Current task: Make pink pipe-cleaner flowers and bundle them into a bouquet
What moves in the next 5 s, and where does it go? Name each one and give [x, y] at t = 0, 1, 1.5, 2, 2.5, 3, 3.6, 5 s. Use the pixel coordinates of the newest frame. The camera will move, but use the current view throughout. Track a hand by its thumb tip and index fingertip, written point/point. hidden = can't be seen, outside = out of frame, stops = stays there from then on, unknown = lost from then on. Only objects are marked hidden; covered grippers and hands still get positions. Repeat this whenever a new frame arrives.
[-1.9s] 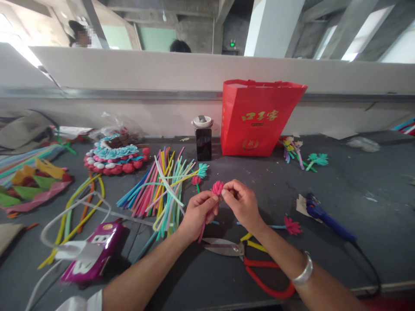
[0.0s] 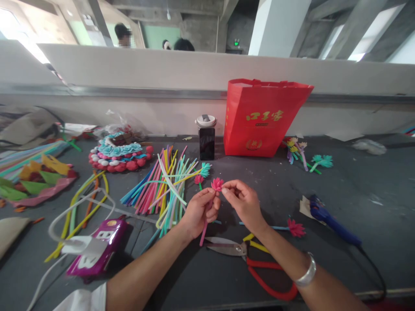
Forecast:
right hand: [224, 190]/[223, 191] [227, 192]/[229, 198] [227, 187]/[225, 191] [224, 190]/[224, 193] [228, 190]/[229, 197] [226, 187]/[226, 194] [223, 191]/[222, 192] [222, 194]/[220, 196]

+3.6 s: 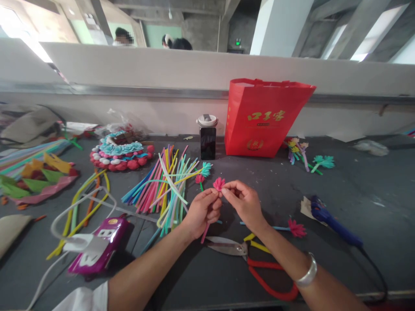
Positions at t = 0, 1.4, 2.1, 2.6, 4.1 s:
right hand: [224, 190]/[223, 192] [223, 194]/[221, 196] [226, 187]/[226, 192] [225, 188]/[224, 192] [232, 185]/[231, 185]

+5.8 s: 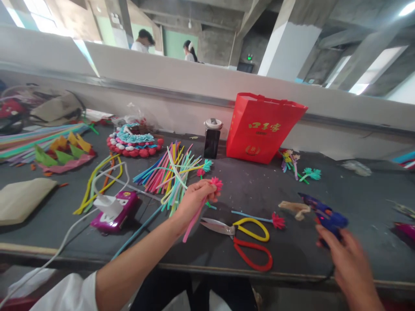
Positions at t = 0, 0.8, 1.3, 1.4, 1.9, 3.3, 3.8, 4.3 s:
pink pipe-cleaner flower with pink stem: [215, 185] [202, 173] [206, 176] stops
blue hot glue gun: [327, 216] [242, 177] [239, 185] stops
left hand: [217, 186]/[214, 195] [207, 175]/[210, 182] [211, 183]/[211, 189] [212, 184]/[211, 190] [210, 183]/[212, 189] [210, 184]/[210, 193] stops
right hand: [315, 225]/[318, 219] [241, 187]/[234, 189] [237, 195]/[232, 196] [237, 195]/[232, 196] [236, 197]/[232, 197] [236, 196]/[233, 200] stops

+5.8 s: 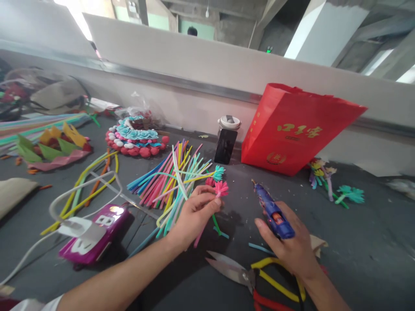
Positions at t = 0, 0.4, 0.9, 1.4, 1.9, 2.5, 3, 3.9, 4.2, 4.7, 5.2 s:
pink pipe-cleaner flower with pink stem: [220, 189] [222, 192] [219, 194] [223, 195] [223, 196] [226, 201] [227, 205] [227, 202] [227, 202] [226, 206] [226, 207]
blue hot glue gun: [274, 213] [245, 220] [229, 235] stops
left hand: [222, 199]/[225, 209] [224, 203]/[227, 208] [221, 199]/[225, 208] [224, 204]/[226, 211] [225, 203]/[228, 210] [229, 210]/[229, 218] [227, 211]/[229, 223] [224, 209]/[225, 219] [223, 210]/[224, 220] [224, 214]/[224, 223] [225, 215]/[225, 224]
right hand: [259, 219]/[265, 214] [249, 225]/[253, 220] [247, 213]/[246, 211] [231, 198]/[231, 202] [237, 203]/[237, 209] [237, 203]/[235, 205] [236, 205]/[236, 212] [237, 207]/[235, 211] [236, 209]/[231, 211] [235, 208]/[234, 214] [235, 207]/[235, 213]

